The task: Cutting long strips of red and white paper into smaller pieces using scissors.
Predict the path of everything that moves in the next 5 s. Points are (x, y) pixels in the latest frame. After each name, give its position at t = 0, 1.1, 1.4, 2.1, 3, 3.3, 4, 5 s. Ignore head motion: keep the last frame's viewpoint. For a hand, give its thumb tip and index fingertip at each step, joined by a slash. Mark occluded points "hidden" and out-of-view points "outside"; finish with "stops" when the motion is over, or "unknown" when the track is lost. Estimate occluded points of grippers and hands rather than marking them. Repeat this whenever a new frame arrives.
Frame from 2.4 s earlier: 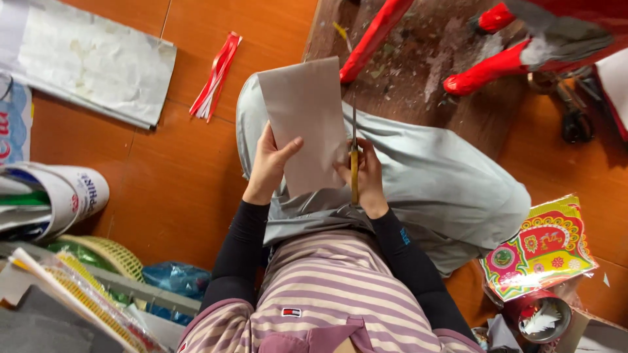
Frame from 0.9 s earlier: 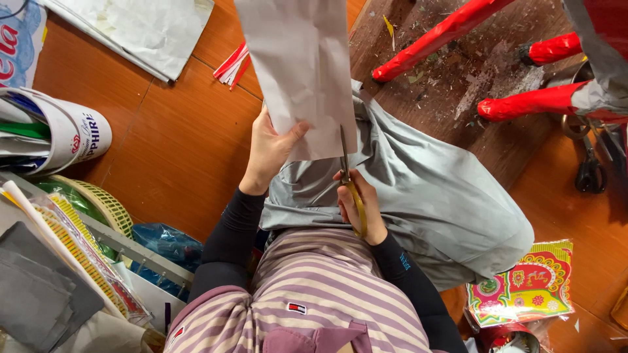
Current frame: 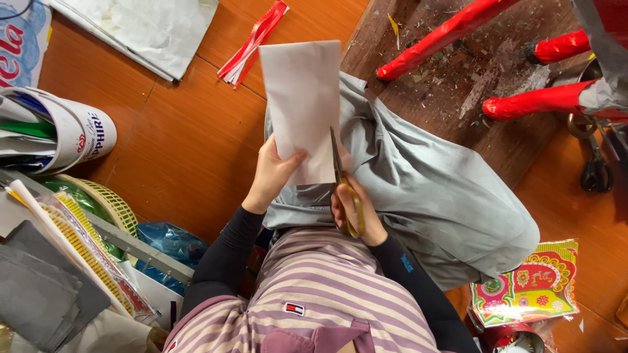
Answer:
gold-handled scissors: (341, 176) (331, 164) (331, 164) (335, 143) (330, 116) (324, 122) (328, 176) (330, 169)
folded white paper sheet: (304, 110) (297, 126) (295, 123) (302, 133) (301, 140) (280, 128) (263, 79) (281, 84)
left hand: (306, 151)/(300, 132) (300, 161)/(298, 142) (302, 162)/(297, 145) (307, 173)/(306, 154) (306, 174)/(307, 157) (290, 162)/(288, 142) (291, 120)/(269, 91) (303, 131)/(286, 101)
right hand: (342, 185)/(332, 184) (333, 169)/(321, 170) (329, 167)/(319, 169) (336, 144)/(318, 145) (331, 116)/(311, 121) (325, 126)/(313, 134) (322, 198)/(317, 172) (323, 180)/(319, 177)

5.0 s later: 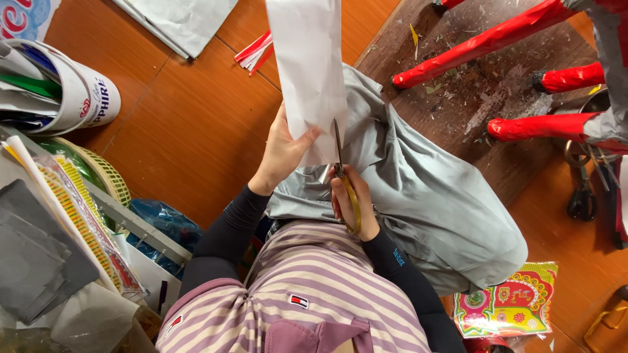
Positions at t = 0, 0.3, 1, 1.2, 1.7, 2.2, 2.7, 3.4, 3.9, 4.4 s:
gold-handled scissors: (341, 169) (346, 169) (353, 164) (349, 160) (362, 155) (379, 143) (356, 142) (410, 167) (385, 168) (377, 189)
folded white paper sheet: (310, 78) (323, 93) (329, 112) (328, 118) (334, 142) (334, 156) (291, 131) (194, 133) stops
long white paper strip: (356, 91) (356, 91) (356, 91) (356, 91) (356, 91) (356, 91) (356, 91) (356, 91) (368, 123) (379, 170)
long white paper strip: hidden hidden hidden hidden hidden (378, 118) (398, 139) stops
left hand: (321, 128)/(308, 97) (329, 141)/(320, 110) (332, 153)/(319, 108) (331, 141)/(310, 90) (339, 163)/(324, 117) (345, 177)/(333, 135) (306, 145)/(297, 123) (324, 81)/(317, 79) (347, 88)/(340, 87) (352, 140)/(348, 136)
right hand: (334, 179)/(328, 176) (340, 175)/(334, 171) (346, 172)/(339, 165) (347, 173)/(343, 158) (356, 164)/(350, 151) (373, 155)/(363, 138) (352, 155)/(344, 151) (404, 170)/(394, 167) (384, 181)/(372, 172) (400, 217)/(358, 188)

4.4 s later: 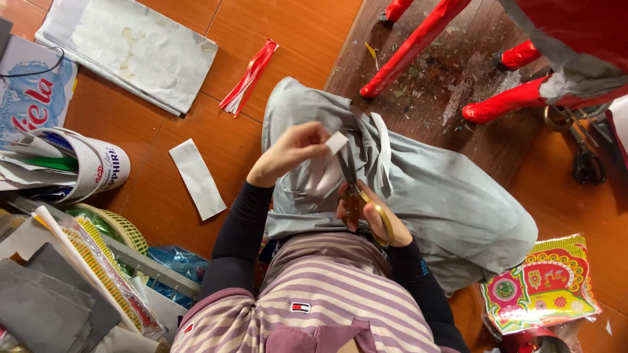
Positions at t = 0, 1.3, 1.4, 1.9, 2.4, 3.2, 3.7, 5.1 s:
gold-handled scissors: (352, 186) (354, 199) (355, 199) (422, 161) (343, 185) (333, 175) (335, 180) (338, 181)
long white paper strip: (326, 159) (334, 178) (333, 179) (366, 186) (314, 137) (304, 126) (303, 128) (305, 135)
left hand: (324, 148)/(320, 146) (337, 170)/(325, 179) (337, 172)/(326, 178) (341, 191)/(346, 191) (310, 101)/(324, 103) (303, 101)/(318, 101) stops
right hand: (374, 206)/(339, 192) (385, 214)/(338, 206) (378, 211)/(342, 208) (389, 174)/(407, 152) (346, 206)/(336, 180) (324, 202)/(327, 177) (327, 198)/(328, 181) (329, 186)/(332, 182)

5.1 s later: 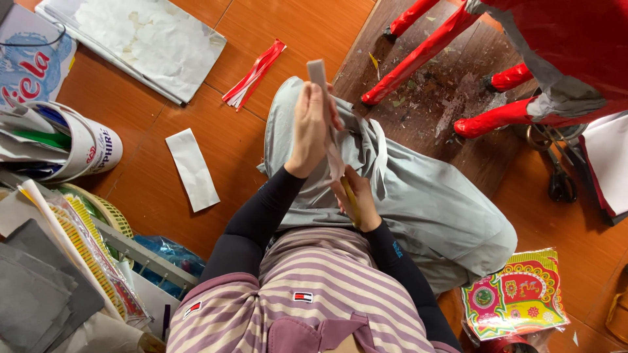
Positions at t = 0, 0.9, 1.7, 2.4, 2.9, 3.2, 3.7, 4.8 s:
gold-handled scissors: (341, 176) (345, 171) (356, 168) (366, 150) (335, 172) (336, 170) (336, 168) (341, 172)
long white paper strip: (325, 116) (338, 142) (353, 147) (347, 98) (323, 105) (320, 106) (324, 103) (327, 100)
left hand: (317, 87)/(332, 91) (335, 98)/(331, 115) (344, 116)/(344, 132) (332, 128)/(338, 137) (320, 89)/(334, 94) (314, 88)/(327, 93) (323, 99)/(335, 104) (327, 97)/(337, 106)
right hand: (332, 180)/(335, 177) (332, 186)/(338, 165) (341, 174)/(348, 160) (374, 168)/(354, 150) (326, 187)/(327, 170) (324, 186)/(328, 168) (324, 183)/(331, 163) (324, 177)/(336, 165)

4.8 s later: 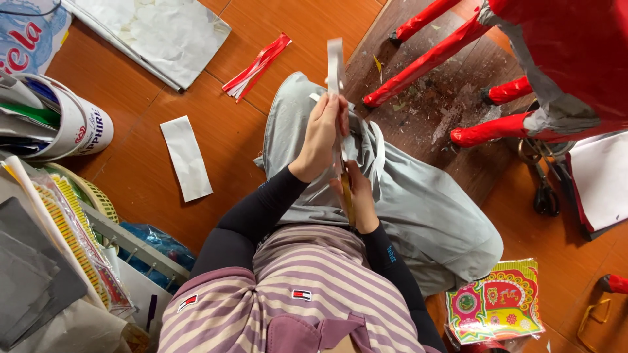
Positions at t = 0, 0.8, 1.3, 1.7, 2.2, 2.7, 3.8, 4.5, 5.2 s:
gold-handled scissors: (343, 172) (343, 170) (346, 174) (351, 175) (351, 175) (352, 177) (427, 90) (428, 164) (423, 166)
long white paper strip: (336, 98) (339, 121) (335, 129) (338, 130) (337, 133) (342, 134) (336, 127) (289, 77) (258, 95)
long white paper strip: (379, 153) (379, 153) (379, 153) (379, 153) (379, 153) (379, 153) (379, 153) (379, 153) (400, 141)
left hand: (335, 95)/(345, 105) (336, 100)/(342, 116) (336, 107)/(333, 106) (343, 121)/(343, 123) (346, 129)/(345, 133) (342, 134)/(342, 139) (307, 130)/(317, 127) (317, 63)/(312, 54) (405, 132)/(401, 104)
right hand: (327, 176)/(339, 164) (329, 181)/(337, 164) (331, 184)/(339, 172) (338, 178)/(346, 166) (337, 177)/(347, 165) (339, 182)/(350, 166) (400, 105)/(414, 87) (417, 166)/(417, 163) (418, 167)/(411, 163)

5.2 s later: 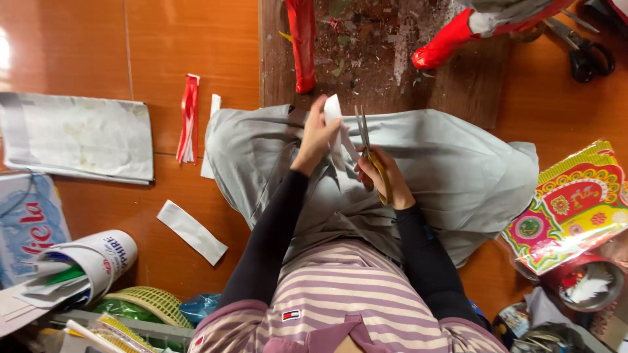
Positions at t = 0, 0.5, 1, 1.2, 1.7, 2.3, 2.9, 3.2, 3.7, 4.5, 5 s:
gold-handled scissors: (368, 152) (347, 207) (337, 219) (336, 219) (334, 214) (330, 217) (333, 220) (333, 216) (348, 207) (417, 155) (326, 204)
long white paper strip: (339, 132) (309, 185) (299, 197) (298, 195) (299, 189) (302, 180) (313, 190) (312, 192) (310, 189) (350, 191) (267, 169)
left hand: (339, 120)/(321, 93) (316, 182)/(308, 141) (304, 199)/(301, 158) (303, 199)/(304, 158) (298, 187)/(306, 159) (301, 180)/(301, 153) (310, 191)/(312, 192) (309, 200)/(311, 202) (310, 194)/(308, 201) (338, 199)/(348, 207) (263, 151)/(273, 143)
right hand: (361, 160)/(357, 153) (356, 228)/(334, 209) (344, 240)/(324, 220) (345, 238)/(322, 219) (342, 232)/(324, 217) (339, 229)/(318, 220) (363, 225)/(320, 223) (372, 218)/(320, 218) (359, 222)/(338, 208) (378, 165)/(399, 139) (333, 221)/(320, 193)

